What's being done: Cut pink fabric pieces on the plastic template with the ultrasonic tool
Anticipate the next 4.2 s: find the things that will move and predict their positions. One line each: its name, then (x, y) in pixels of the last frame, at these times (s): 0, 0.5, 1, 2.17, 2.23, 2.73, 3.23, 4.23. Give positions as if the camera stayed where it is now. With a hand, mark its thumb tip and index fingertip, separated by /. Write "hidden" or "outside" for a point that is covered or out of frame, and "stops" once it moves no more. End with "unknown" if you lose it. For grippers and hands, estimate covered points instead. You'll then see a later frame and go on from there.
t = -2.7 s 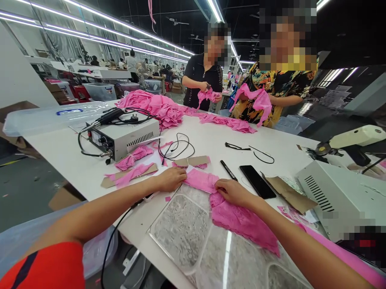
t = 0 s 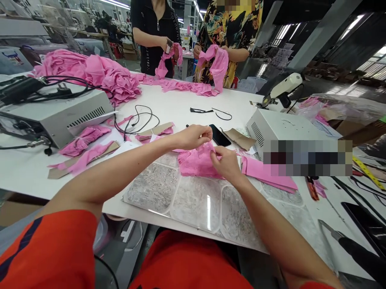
pink lace piece: (202, 154) (200, 185) (193, 180) (252, 214) stops
pink lace piece: hidden hidden hidden hidden hidden (206, 162) (205, 161) (192, 197)
left hand: (205, 139)/(207, 143) (182, 178)/(179, 182) (184, 169)/(185, 169) (227, 186)/(226, 187) (217, 172)/(216, 173) (192, 167)/(190, 169) (192, 160)/(190, 166) (181, 195)/(189, 190)
right hand: (211, 152)/(212, 159) (222, 187)/(218, 183) (219, 183)/(216, 185) (295, 234)/(287, 225) (288, 226)/(280, 218) (222, 171)/(219, 171) (226, 166)/(224, 170) (252, 183)/(249, 183)

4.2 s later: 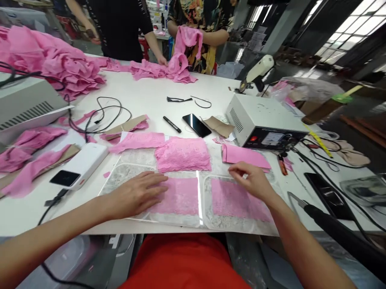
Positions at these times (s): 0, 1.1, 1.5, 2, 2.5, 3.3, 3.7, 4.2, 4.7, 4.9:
plain pink fabric piece: hidden hidden hidden hidden (252, 155) (244, 198) (246, 198) (234, 208) (243, 201) (243, 201)
plain pink fabric piece: hidden hidden hidden hidden (252, 153) (246, 196) (248, 196) (241, 193) (231, 197) (196, 179)
left hand: (160, 197)/(169, 190) (233, 156)/(231, 157) (232, 154)/(232, 159) (236, 150)/(234, 155) (238, 154)/(236, 158) (222, 199)/(222, 209) (221, 199)/(223, 207) (223, 197)/(224, 202) (223, 190)/(225, 197) (197, 169)/(201, 180)
right hand: (232, 172)/(229, 173) (245, 154)/(245, 160) (247, 153)/(252, 160) (248, 152)/(247, 156) (264, 165)/(258, 163) (268, 220)/(259, 210) (271, 219)/(262, 210) (245, 204)/(240, 203) (247, 185)/(240, 182) (202, 183)/(195, 183)

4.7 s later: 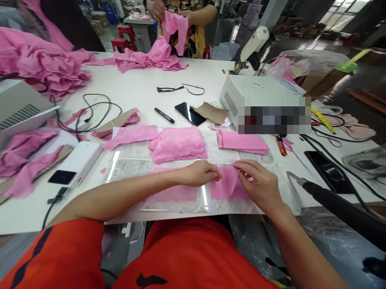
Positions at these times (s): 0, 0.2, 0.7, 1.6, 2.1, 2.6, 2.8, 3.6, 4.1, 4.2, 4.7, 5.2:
plain pink fabric piece: (224, 181) (189, 167) (178, 185) (172, 185) (171, 185) stops
left hand: (217, 176)/(220, 182) (190, 157)/(195, 167) (162, 184)/(167, 178) (152, 186)/(157, 179) (146, 185)/(152, 178) (141, 187)/(150, 178) (139, 188)/(147, 180) (138, 191)/(151, 182) (196, 210)/(194, 212) (202, 206)/(201, 209) (239, 207)/(236, 206) (250, 192)/(261, 188)
right hand: (241, 168)/(233, 166) (194, 170)/(187, 171) (204, 174)/(201, 175) (200, 193)/(196, 194) (198, 195)/(193, 196) (196, 194)/(189, 192) (196, 193)/(189, 192) (198, 186)/(187, 183) (212, 223)/(196, 230) (221, 224)/(205, 229) (255, 224)/(246, 226) (311, 205)/(321, 204)

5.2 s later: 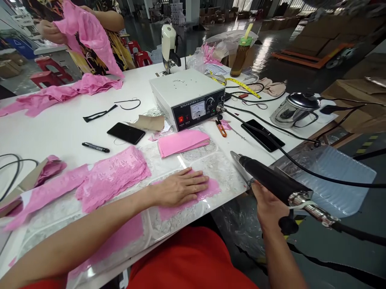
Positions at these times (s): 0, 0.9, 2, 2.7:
black ultrasonic cutting tool: (273, 180) (309, 174) (296, 192) (298, 192)
left hand: (198, 199)/(209, 187) (198, 201)/(211, 195) (198, 202)/(213, 198) (198, 204)/(212, 198)
right hand: (251, 183)/(260, 176) (285, 161)/(298, 152) (273, 185)/(269, 179) (273, 186)/(269, 178)

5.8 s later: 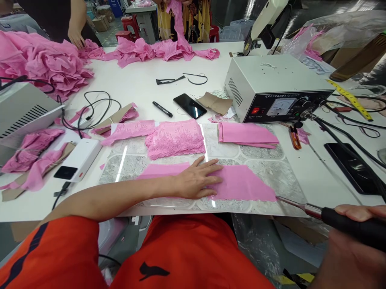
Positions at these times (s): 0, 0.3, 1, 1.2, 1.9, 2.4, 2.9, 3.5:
black ultrasonic cutting tool: hidden (334, 237) (297, 243) (297, 242) (294, 240) (293, 238) (290, 235) (281, 237)

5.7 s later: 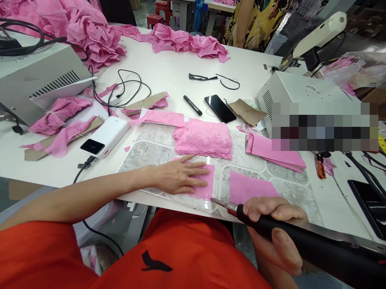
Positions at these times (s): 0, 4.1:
black ultrasonic cutting tool: (305, 239) (180, 198)
left hand: (193, 192)/(205, 186) (141, 181)/(157, 188)
right hand: (276, 229)/(276, 217) (166, 196)/(172, 179)

